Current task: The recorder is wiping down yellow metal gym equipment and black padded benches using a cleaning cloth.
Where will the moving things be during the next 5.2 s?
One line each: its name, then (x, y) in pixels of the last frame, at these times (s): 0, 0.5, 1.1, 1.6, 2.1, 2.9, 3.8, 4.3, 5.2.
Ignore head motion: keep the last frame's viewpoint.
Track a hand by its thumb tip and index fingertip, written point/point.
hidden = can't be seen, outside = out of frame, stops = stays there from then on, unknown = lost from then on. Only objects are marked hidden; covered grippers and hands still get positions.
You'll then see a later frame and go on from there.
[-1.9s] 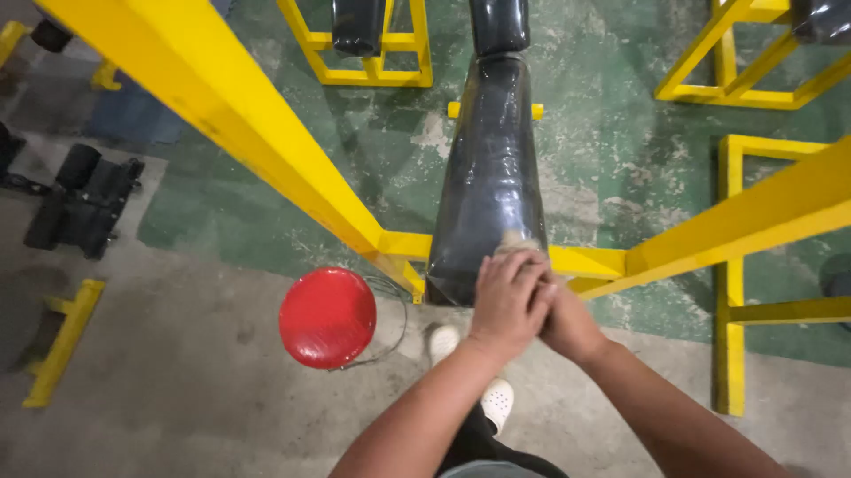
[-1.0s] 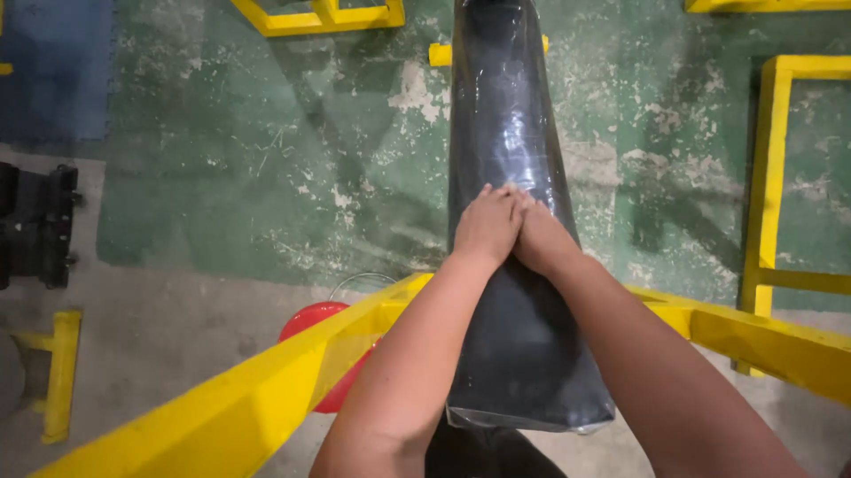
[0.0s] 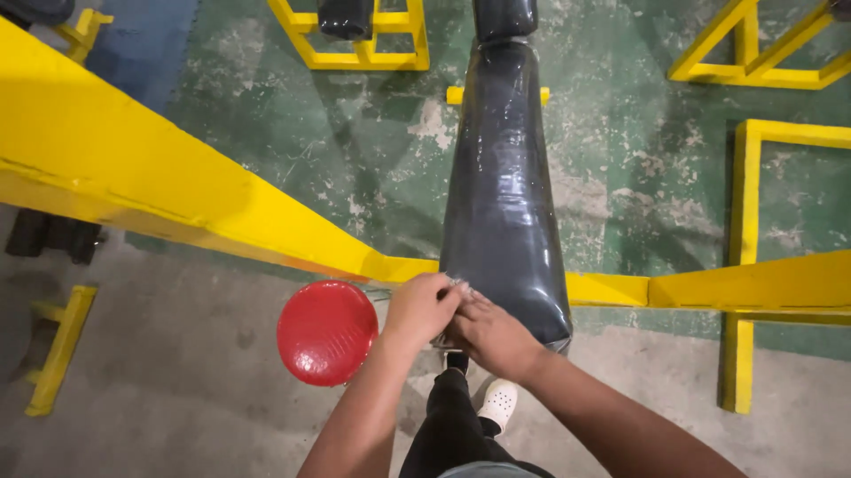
beige cleaning cloth: (460, 288) (460, 214) (524, 199) (532, 272) (523, 175) (545, 243) (586, 354) (587, 271) (621, 272)
left hand: (464, 287)/(447, 301) (444, 213)/(439, 217) (525, 216)/(511, 206) (524, 217)/(512, 208) (542, 226)/(526, 212) (546, 235)/(523, 214) (555, 224)/(531, 214) (595, 309)/(582, 281) (596, 300)/(572, 281)
right hand: (457, 345)/(451, 318) (449, 240)/(447, 229) (506, 232)/(506, 205) (527, 308)/(525, 272) (514, 187)/(516, 169) (546, 260)/(552, 230) (575, 352)/(575, 327) (560, 291)/(565, 265) (610, 293)/(606, 271)

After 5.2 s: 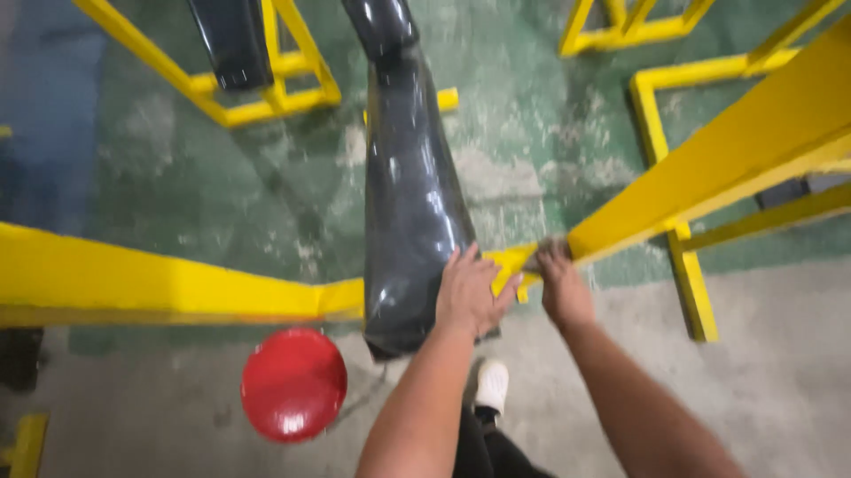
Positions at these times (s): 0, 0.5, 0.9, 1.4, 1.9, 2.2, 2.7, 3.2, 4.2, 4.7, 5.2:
beige cleaning cloth: (548, 252) (575, 298) outside hidden hidden hidden hidden outside (624, 288) (593, 286) outside
left hand: (519, 281)/(500, 271) (511, 264)/(493, 249) (625, 171)/(622, 125) unknown
right hand: (544, 274)/(535, 256) (592, 300)/(584, 292) outside unknown

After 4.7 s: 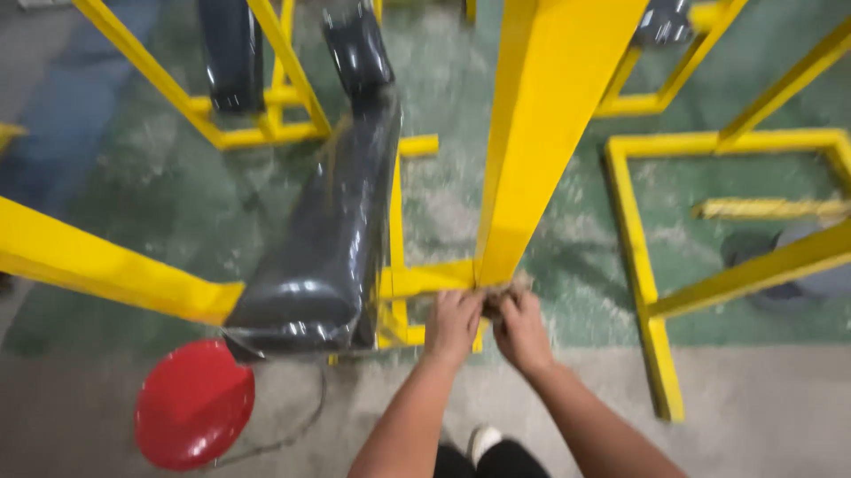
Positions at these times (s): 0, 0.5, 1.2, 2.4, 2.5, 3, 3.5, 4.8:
beige cleaning cloth: (500, 293) (600, 119) (547, 126) (517, 65) (483, 128) (520, 10) hidden (492, 207)
left hand: (478, 307)/(482, 299) (550, 154)/(546, 122) (501, 158)/(499, 136) (553, 84)/(538, 68) (520, 132)/(499, 119) (541, 23)/(515, 2) outside (503, 236)/(403, 272)
right hand: (501, 320)/(499, 303) (555, 186)/(566, 148) (517, 186)/(525, 151) (480, 137)/(486, 100) (460, 202)/(466, 162) (490, 71)/(495, 45) outside (505, 239)/(496, 231)

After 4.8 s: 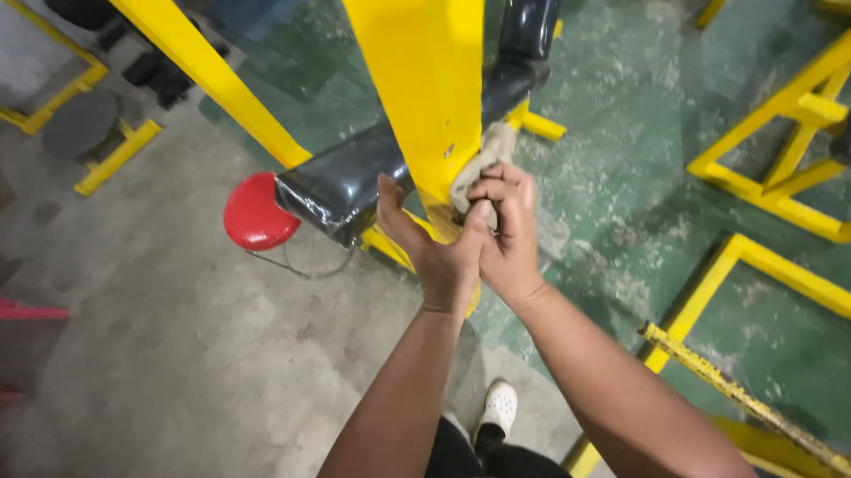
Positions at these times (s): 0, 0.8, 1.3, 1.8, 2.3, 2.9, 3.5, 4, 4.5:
beige cleaning cloth: (479, 173) (504, 217) outside hidden hidden outside (817, 65) (583, 227) (464, 176)
left hand: (490, 207)/(390, 182) (507, 231)/(423, 196) outside unknown
right hand: (472, 204)/(470, 194) (502, 219)/(501, 206) unknown

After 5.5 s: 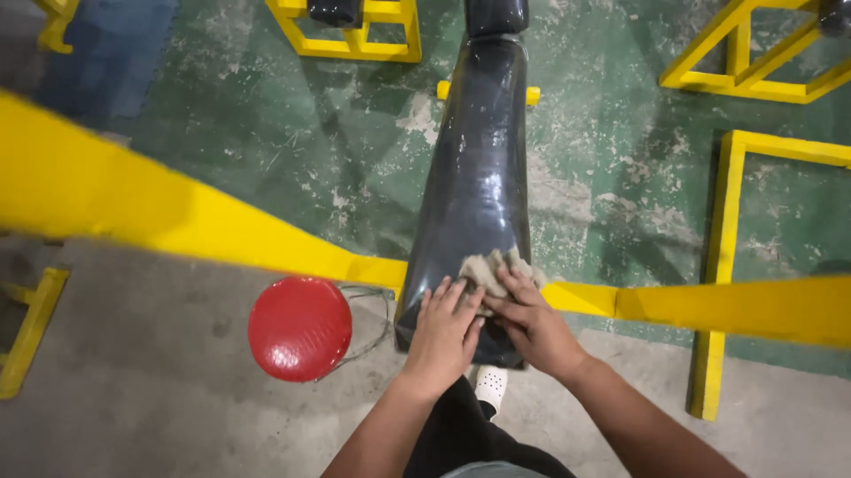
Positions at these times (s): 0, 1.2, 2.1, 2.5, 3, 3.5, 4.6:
beige cleaning cloth: (495, 275) (504, 164) (469, 134) (441, 196) (447, 261) (479, 221) (497, 126)
left hand: (481, 319)/(484, 288) (477, 181)/(483, 170) (442, 153)/(444, 159) (412, 227)/(417, 238) (426, 291)/(424, 292) (460, 233)/(458, 234) (490, 141)/(488, 145)
right hand: (503, 320)/(481, 296) (496, 206)/(491, 186) (465, 158)/(458, 156) (437, 222)/(422, 218) (465, 304)/(442, 285) (496, 255)/(475, 242) (514, 156)/(505, 139)

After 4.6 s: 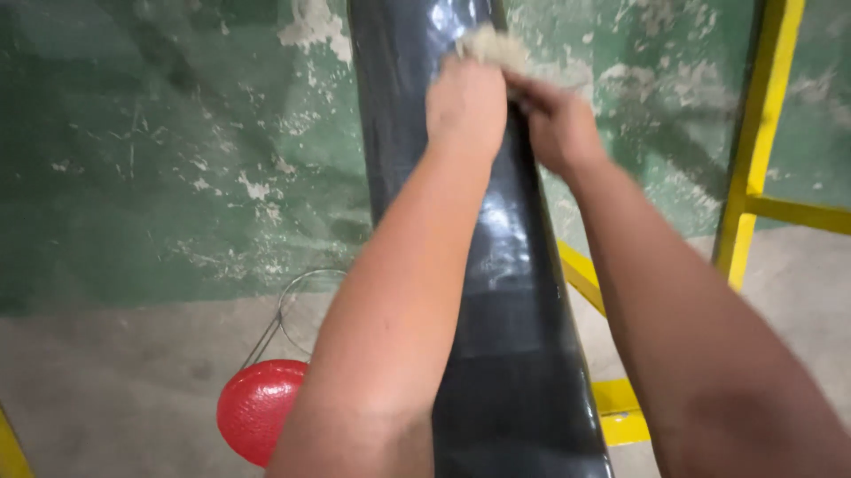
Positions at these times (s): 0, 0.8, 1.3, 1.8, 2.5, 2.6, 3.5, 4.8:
beige cleaning cloth: (489, 53) (532, 265) (547, 404) (577, 467) outside outside outside outside
left hand: (482, 83)/(478, 84) (514, 280)/(512, 277) (525, 419)/(522, 394) (543, 477)/(546, 447) outside outside outside outside
right hand: (532, 109)/(510, 80) (572, 318)/(544, 292) (597, 464)/(565, 445) outside outside outside outside outside

